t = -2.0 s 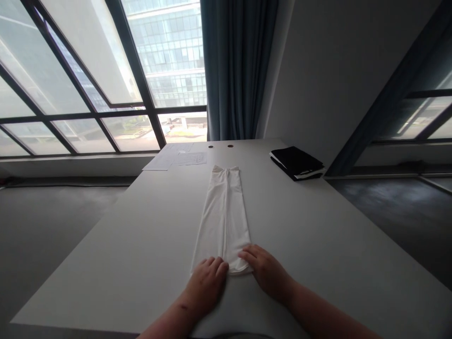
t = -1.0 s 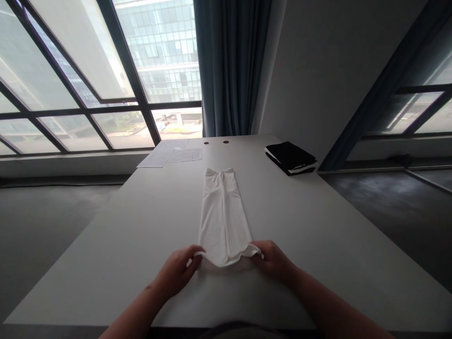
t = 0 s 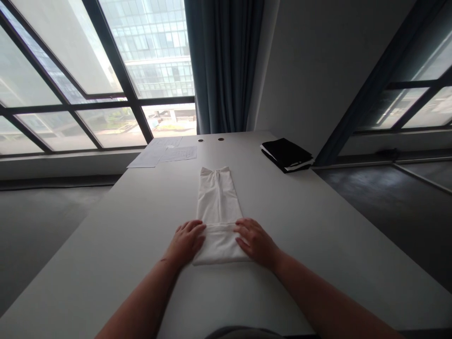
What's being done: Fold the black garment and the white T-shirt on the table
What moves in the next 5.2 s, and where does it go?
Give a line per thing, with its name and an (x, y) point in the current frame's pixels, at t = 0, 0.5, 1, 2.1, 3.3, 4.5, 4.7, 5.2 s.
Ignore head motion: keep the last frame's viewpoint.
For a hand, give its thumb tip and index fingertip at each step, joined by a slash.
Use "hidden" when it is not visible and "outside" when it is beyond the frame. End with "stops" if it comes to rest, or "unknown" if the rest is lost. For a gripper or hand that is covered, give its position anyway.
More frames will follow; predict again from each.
white T-shirt: (220, 215) (219, 226) (221, 231) (221, 234) (223, 239) (219, 233) stops
left hand: (201, 235)/(205, 226) (202, 251)/(207, 236) (205, 192)/(208, 186) (201, 175)/(198, 176) (212, 198)/(210, 189) (191, 277)/(207, 263) (197, 271)/(207, 262) (192, 261)/(201, 256)
right hand: (238, 236)/(232, 230) (239, 267)/(225, 247) (225, 196)/(222, 188) (227, 174)/(226, 173) (224, 199)/(225, 187) (255, 258)/(236, 254) (251, 267)/(233, 255) (254, 262)/(244, 259)

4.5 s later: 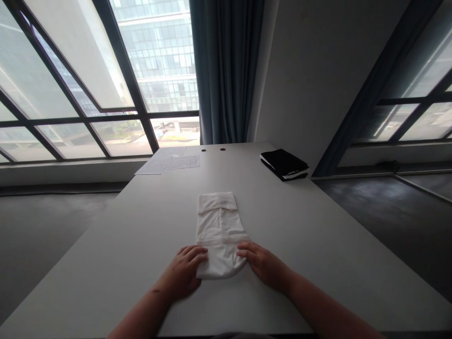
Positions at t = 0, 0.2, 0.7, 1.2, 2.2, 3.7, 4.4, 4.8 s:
white T-shirt: (220, 236) (221, 234) (221, 233) (221, 240) (222, 236) (213, 249) stops
left hand: (193, 276)/(209, 262) (199, 270)/(209, 261) (195, 259)/(203, 255) (198, 220)/(199, 225) (213, 222)/(213, 212) (217, 213)/(218, 216) (214, 214)/(216, 215) (203, 219)/(201, 215)
right hand: (254, 259)/(236, 255) (250, 267)/(233, 255) (253, 261)/(244, 259) (243, 220)/(240, 226) (231, 223)/(231, 211) (232, 219)/(230, 221) (231, 224)/(229, 225) (220, 232)/(213, 222)

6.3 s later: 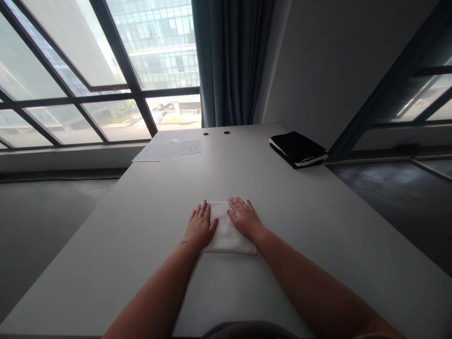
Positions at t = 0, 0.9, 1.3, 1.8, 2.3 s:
white T-shirt: (225, 229) (226, 228) (225, 228) (226, 228) (236, 216)
left hand: (215, 219)/(209, 205) (205, 214)/(208, 203) stops
right hand: (229, 210)/(228, 200) (246, 206)/(246, 199) (242, 225)/(236, 213) (241, 222)/(236, 207) (250, 207)/(236, 194)

